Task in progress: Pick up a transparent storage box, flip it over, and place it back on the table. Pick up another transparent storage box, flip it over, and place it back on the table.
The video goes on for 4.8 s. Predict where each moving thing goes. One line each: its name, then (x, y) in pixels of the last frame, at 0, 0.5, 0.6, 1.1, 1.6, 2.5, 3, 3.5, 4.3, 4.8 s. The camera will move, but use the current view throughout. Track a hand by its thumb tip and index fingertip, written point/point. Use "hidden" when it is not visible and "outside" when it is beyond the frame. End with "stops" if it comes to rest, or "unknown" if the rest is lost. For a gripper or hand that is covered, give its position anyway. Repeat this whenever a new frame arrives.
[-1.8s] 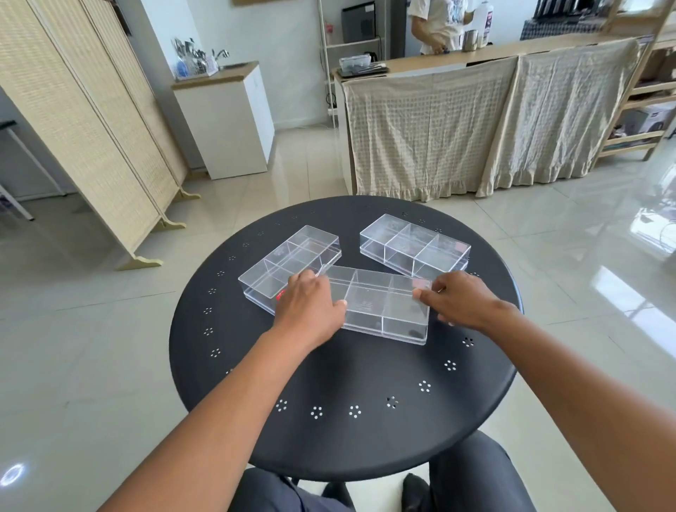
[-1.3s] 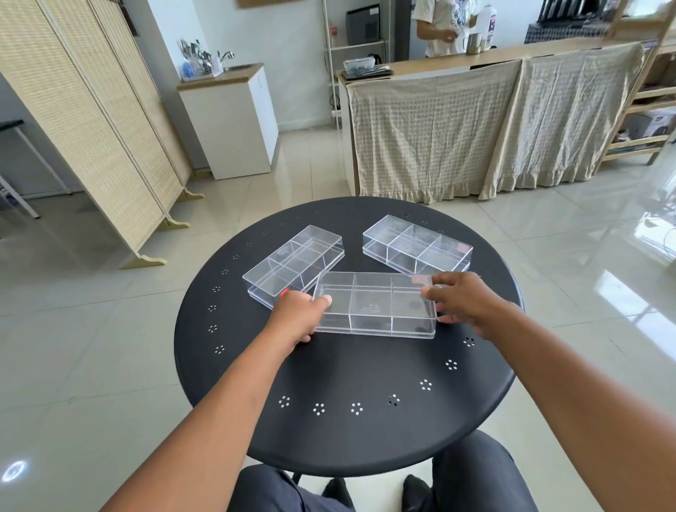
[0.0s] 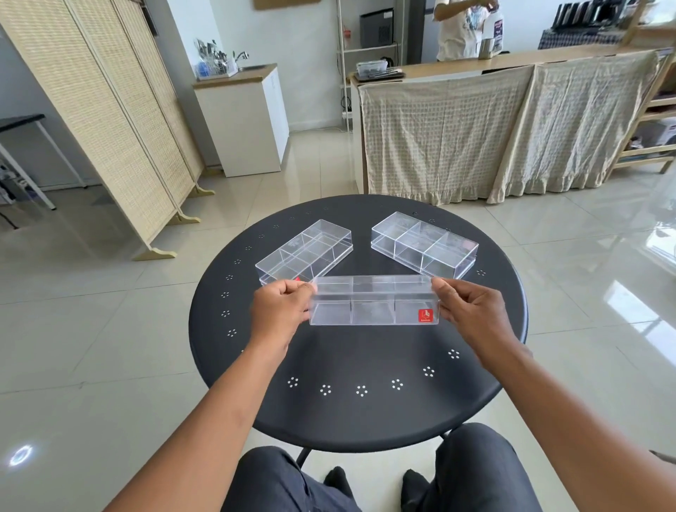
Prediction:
clear plastic compartment box: (304, 253) (304, 253) (304, 253) (304, 253) (303, 255) (304, 238) (302, 239) (306, 254) stops
clear plastic compartment box: (424, 245) (424, 245) (424, 245) (424, 245) (424, 245) (424, 245) (424, 245) (424, 245) (424, 245) (442, 251)
left hand: (311, 287)/(310, 296) (308, 311)/(310, 304) (296, 302)/(298, 298) (278, 269)/(271, 288) (269, 265)/(269, 275) (263, 257)/(259, 239) (256, 232)/(257, 238) (266, 260)/(263, 260) (387, 213)/(380, 218) (396, 243)/(388, 246)
right hand: (434, 281)/(427, 281) (432, 303)/(432, 289) (431, 290)/(436, 277) (341, 223)/(357, 233) (337, 235)/(349, 243) (348, 235)/(343, 225) (347, 219)/(351, 226) (354, 252)/(352, 249) (475, 240)/(492, 265) (486, 251)/(486, 255)

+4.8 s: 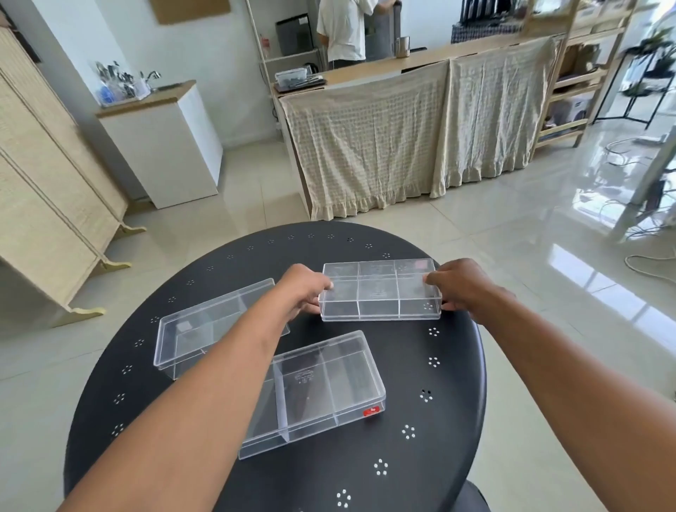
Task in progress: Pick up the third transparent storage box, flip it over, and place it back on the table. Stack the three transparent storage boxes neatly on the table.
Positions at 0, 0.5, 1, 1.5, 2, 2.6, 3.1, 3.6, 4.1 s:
clear plastic compartment box: (214, 327) (214, 327) (214, 327) (214, 327) (214, 327) (214, 327) (211, 331) (218, 321) (209, 296)
clear plastic compartment box: (380, 289) (369, 268) (365, 260) (373, 281) (378, 290) stops
left hand: (328, 287)/(321, 290) (313, 272)/(318, 268) (307, 244)/(302, 256) (315, 300)/(315, 283) (303, 304)/(300, 302) (162, 378)/(170, 378) (141, 349)/(149, 362) (158, 336)/(160, 356) (146, 309)/(152, 315)
right hand: (428, 282)/(429, 287) (417, 269)/(421, 241) (416, 247)/(420, 235) (431, 282)/(426, 259) (436, 278)/(435, 254) (327, 324)/(323, 315) (269, 304)/(279, 310) (274, 299)/(275, 304) (247, 276)/(261, 279)

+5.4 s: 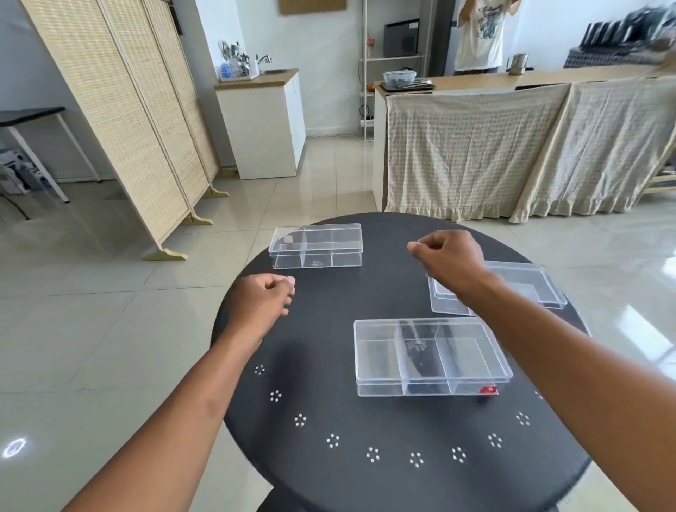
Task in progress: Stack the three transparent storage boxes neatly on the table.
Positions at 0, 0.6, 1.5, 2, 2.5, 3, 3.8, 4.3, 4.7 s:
clear plastic compartment box: (429, 357) (428, 358) (328, 291) (316, 277) (313, 275) stops
clear plastic compartment box: (507, 287) (507, 287) (507, 287) (507, 287) (507, 287) (507, 287) (499, 289) (451, 277) (329, 297)
left hand: (289, 279)/(294, 290) (358, 347)/(352, 364) (266, 278)/(267, 291) (268, 266)/(269, 280) (267, 265)/(269, 278) (288, 251)/(289, 254) (445, 282)/(442, 289) (373, 284)/(375, 291) (250, 304)/(251, 311)
right hand: (413, 242)/(415, 256) (500, 331)/(512, 355) (383, 273)/(386, 289) (363, 263)/(367, 274) (361, 261)/(365, 271) (394, 241)/(394, 255) (562, 280)/(562, 303) (510, 272)/(513, 276) (395, 288)/(396, 291)

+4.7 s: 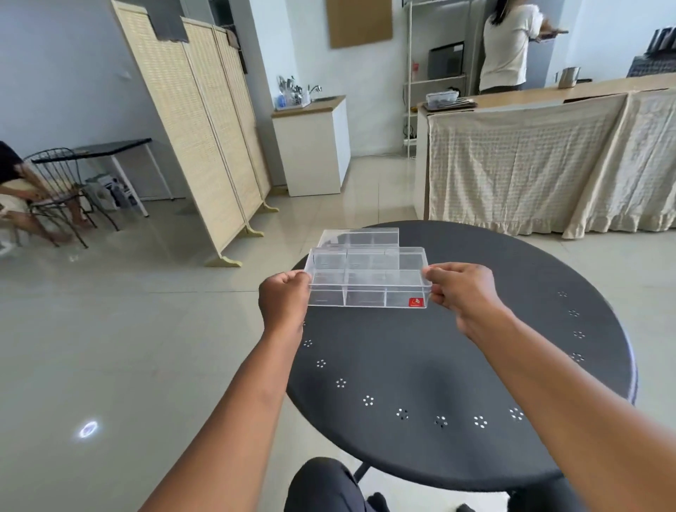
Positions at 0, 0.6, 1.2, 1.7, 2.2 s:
clear plastic compartment box: (367, 279) (345, 302) (346, 299) stops
left hand: (304, 280)/(305, 286) (291, 301)/(296, 299) (296, 297)/(301, 295) (296, 298)/(302, 294) (305, 280)/(307, 273)
right hand: (422, 273)/(424, 277) (396, 301)/(395, 303) (395, 299)/(394, 302) (395, 298)/(394, 301) (430, 283)/(427, 291)

